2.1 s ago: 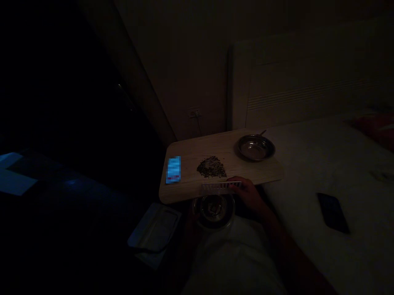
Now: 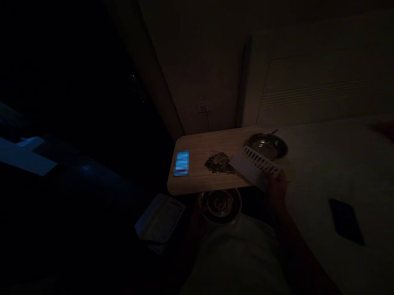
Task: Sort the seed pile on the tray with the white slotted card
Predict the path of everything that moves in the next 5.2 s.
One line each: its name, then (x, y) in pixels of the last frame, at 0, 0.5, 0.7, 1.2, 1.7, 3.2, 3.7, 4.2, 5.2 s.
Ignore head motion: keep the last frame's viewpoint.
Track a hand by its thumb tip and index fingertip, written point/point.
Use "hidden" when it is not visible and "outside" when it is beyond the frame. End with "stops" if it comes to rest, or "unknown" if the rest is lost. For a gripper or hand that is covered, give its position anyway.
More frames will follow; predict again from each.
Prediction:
white slotted card: (255, 168) (251, 169) (250, 169) (248, 170) (246, 169) (250, 166) (254, 162) (252, 159) (250, 158)
right hand: (265, 171)/(268, 169) (261, 174)/(264, 170) (260, 172)/(262, 171) (258, 171)/(259, 171) (256, 173)/(256, 167) (259, 172)/(257, 166) (267, 167)/(263, 167) (259, 166)/(258, 158) (253, 165)/(252, 164)

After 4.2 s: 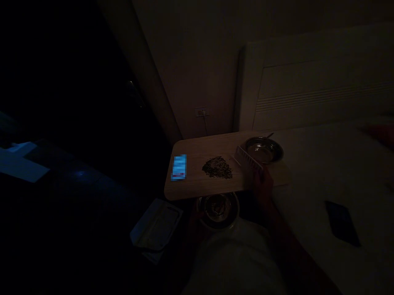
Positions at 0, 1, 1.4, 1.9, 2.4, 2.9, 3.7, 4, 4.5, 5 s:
right hand: (256, 169)/(255, 162) (250, 168)/(249, 167) (249, 169)/(248, 168) (250, 170)/(250, 169) (254, 171)/(254, 170) stops

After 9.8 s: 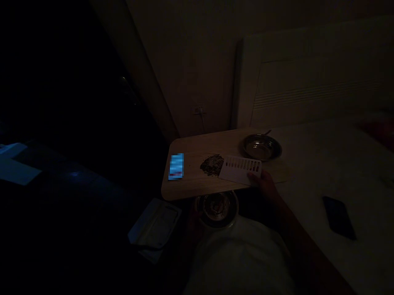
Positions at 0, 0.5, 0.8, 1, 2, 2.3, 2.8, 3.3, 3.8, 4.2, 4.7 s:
white slotted card: (241, 170) (243, 167) (244, 166) (245, 166) (242, 168) (242, 168) (241, 168) (252, 178) (246, 181) (238, 178) (256, 175)
right hand: (248, 174)/(248, 172) (250, 172)/(250, 170) (250, 171)/(250, 170) (251, 170)/(252, 170) (250, 172)/(250, 170) (249, 172)/(250, 171) (249, 173)/(249, 171) (259, 183)/(259, 181) (254, 186)/(254, 184) (246, 182)/(246, 180) (263, 180)/(264, 179)

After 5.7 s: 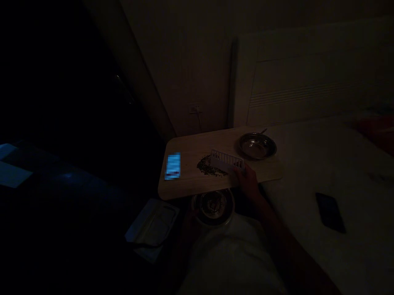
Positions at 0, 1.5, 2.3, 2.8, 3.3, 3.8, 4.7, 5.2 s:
white slotted card: (227, 162) (228, 167) (231, 165) (230, 167) (228, 170) (229, 171) stops
right hand: (234, 167)/(232, 164) (236, 171)/(234, 169) (239, 170)/(238, 169) (237, 172)/(236, 170) (235, 173)/(234, 171) (237, 174)/(236, 171) (237, 176)/(236, 173) (236, 177)/(236, 175)

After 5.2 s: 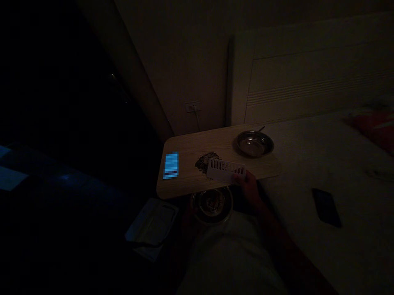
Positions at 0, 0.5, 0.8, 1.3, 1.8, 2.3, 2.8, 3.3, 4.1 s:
white slotted card: (226, 171) (225, 181) (240, 166) (236, 167) (235, 166) (234, 168) (236, 169) (227, 166) (227, 169)
right hand: (234, 175)/(234, 173) (234, 181)/(234, 179) (247, 170)/(248, 170) (242, 171)/(244, 170) (242, 171)/(242, 170) (241, 171)/(241, 171) (245, 173)/(245, 172) (234, 169)/(233, 168) (237, 174)/(234, 174)

